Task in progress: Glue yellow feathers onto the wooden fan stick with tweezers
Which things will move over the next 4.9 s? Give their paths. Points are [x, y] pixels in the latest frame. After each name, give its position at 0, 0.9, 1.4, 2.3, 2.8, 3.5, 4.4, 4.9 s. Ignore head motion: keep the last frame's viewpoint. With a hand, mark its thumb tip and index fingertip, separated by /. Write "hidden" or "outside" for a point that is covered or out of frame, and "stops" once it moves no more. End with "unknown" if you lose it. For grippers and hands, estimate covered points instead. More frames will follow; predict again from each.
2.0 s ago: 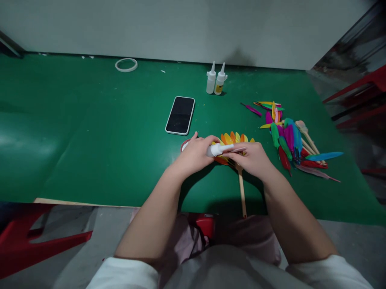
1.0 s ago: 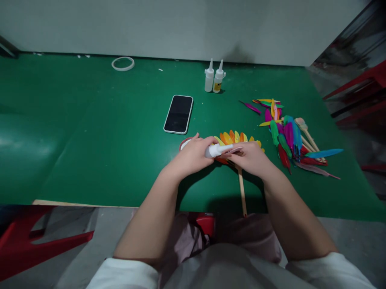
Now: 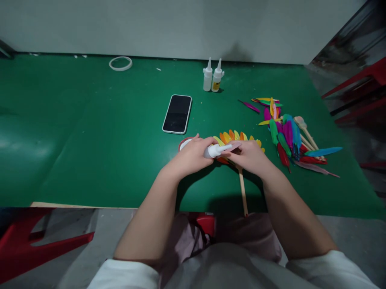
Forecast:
white glue bottle: [214, 150] [214, 150] [214, 150] [205, 140] [191, 129] [217, 106] [224, 108] [224, 108]
pink tweezers: [233, 147] [234, 147] [235, 148] [250, 139] [255, 134] [282, 119] [260, 136] [252, 140]
left hand: [212, 157]/[220, 149] [212, 157]/[220, 149] [212, 158]/[219, 149] [206, 148]/[210, 141] [202, 133]/[199, 129] [228, 110]/[216, 112] [214, 127]/[217, 129] [219, 132]/[221, 133]
right hand: [221, 153]/[220, 155] [221, 155]/[223, 158] [223, 155]/[222, 157] [237, 139]/[238, 136] [247, 130]/[247, 129] [284, 113]/[275, 115] [245, 139]/[245, 133] [239, 144]/[240, 137]

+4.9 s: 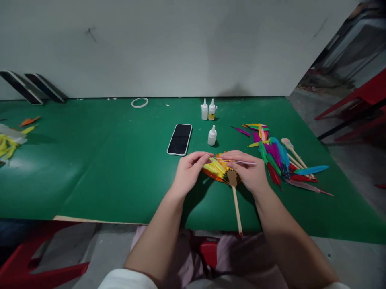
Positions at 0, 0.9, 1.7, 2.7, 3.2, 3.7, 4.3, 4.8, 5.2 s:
left hand: [209, 155]/[212, 155] [207, 153]/[210, 161] [212, 158]/[210, 163] [217, 170]/[216, 168] [218, 171]/[219, 171] [206, 157]/[211, 158] [213, 161]/[213, 164] [211, 159]/[214, 161] [214, 163]/[212, 164]
right hand: [225, 164]/[224, 159] [228, 163]/[227, 157] [223, 164]/[221, 160] [228, 158]/[224, 159] [229, 159]/[225, 161] [232, 159]/[228, 156] [229, 160]/[227, 155] stops

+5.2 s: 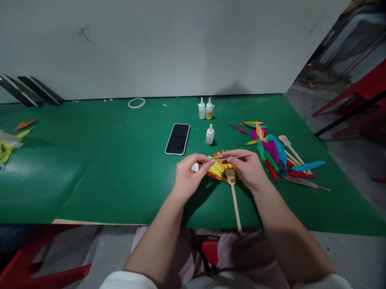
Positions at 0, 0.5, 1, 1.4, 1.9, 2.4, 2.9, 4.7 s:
pink tweezers: [232, 157] [266, 142] [273, 196] [231, 199] [234, 199] [244, 223] [262, 205] [292, 138]
yellow feather fan: [229, 173] [229, 173] [229, 173] [230, 175] [237, 173] [245, 180] [265, 168] [281, 118]
left hand: [212, 162]/[210, 163] [214, 168]/[216, 171] [218, 227]/[214, 234] [215, 226]/[215, 226] [189, 204]/[186, 202] [178, 207]/[183, 202] [189, 223]/[190, 228] [163, 238]/[159, 238]
right hand: [225, 159]/[223, 155] [270, 132]/[259, 139] [266, 197]/[259, 201] [228, 200]/[236, 203] [238, 201]/[238, 205] [247, 221]/[246, 229] [263, 204]/[264, 213] [288, 145]/[291, 141]

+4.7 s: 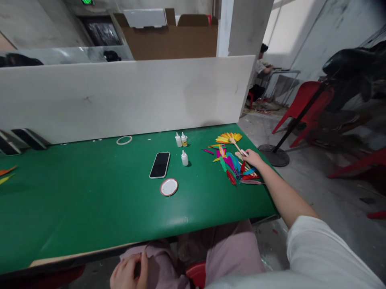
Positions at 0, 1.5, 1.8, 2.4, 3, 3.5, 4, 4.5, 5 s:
pink tweezers: [244, 153] [250, 151] [248, 152] [240, 161] [239, 158] [245, 162] [246, 162] [246, 159] [239, 158]
left hand: [147, 256]/[143, 259] [147, 255]/[145, 258] [147, 256]/[144, 259] [147, 255]/[145, 259] [148, 255]/[145, 258] [148, 255]/[145, 258] [153, 254]/[149, 259] [244, 177]/[242, 169] [231, 169]/[226, 167]
right hand: [242, 158]/[244, 155] [253, 154]/[251, 153] [250, 156]/[248, 156] [243, 164]/[243, 164] [239, 160]/[240, 159] [243, 163]/[244, 165] [243, 165]/[248, 167] [244, 164]/[244, 165] [238, 168]/[236, 165]

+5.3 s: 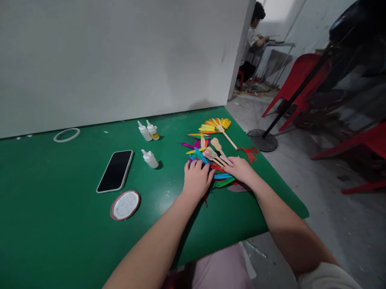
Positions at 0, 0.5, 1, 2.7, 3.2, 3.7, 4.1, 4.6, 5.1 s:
pink tweezers: [226, 160] [227, 157] [232, 155] [152, 194] stops
wooden fan stick with red tassel: hidden [213, 144] [199, 130] [45, 236] [68, 232] [66, 237] [83, 239] [89, 234] [88, 234]
wooden fan stick with red tassel: [219, 149] [219, 140] [203, 127] [76, 207] [98, 203] [94, 204] [116, 213] [121, 204] [107, 168]
wooden fan stick with red tassel: hidden [208, 147] [196, 132] [67, 222] [84, 218] [82, 219] [102, 217] [105, 212] [101, 208]
left hand: [214, 171]/[210, 166] [224, 147]/[222, 143] [202, 120]/[206, 123] [60, 215]/[78, 225] [85, 205]/[94, 219] [83, 205]/[95, 207] [97, 217]/[116, 208] [107, 208]/[117, 211] [101, 204]/[120, 200]
right hand: [222, 166]/[226, 167] [221, 161]/[223, 163] [221, 158]/[221, 155] unknown

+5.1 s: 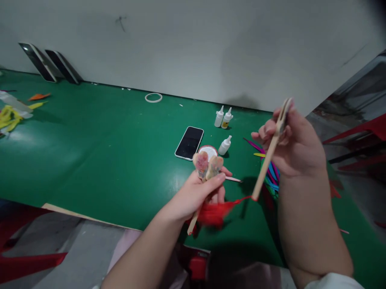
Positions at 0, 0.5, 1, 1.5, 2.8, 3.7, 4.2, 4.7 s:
pink tweezers: [232, 179] [232, 179] [232, 179] [232, 179] [227, 180] [316, 168] [313, 170] [332, 167]
wooden fan stick with red tassel: [205, 191] [211, 195] [208, 195] [212, 196] [166, 219] [233, 189] [236, 181] [236, 182]
wooden fan stick with red tassel: [271, 149] [244, 163] hidden hidden [337, 208] stops
wooden fan stick with red tassel: [202, 173] [227, 153] hidden hidden [329, 210] stops
left hand: [224, 173]/[228, 175] [234, 184]/[238, 186] [217, 170]/[233, 162] [224, 175]/[230, 164] [183, 179]/[192, 183] [238, 176]/[229, 161] [239, 165]/[232, 155] [238, 166]/[235, 159]
right hand: [280, 112]/[266, 122] [243, 134]/[239, 139] unknown

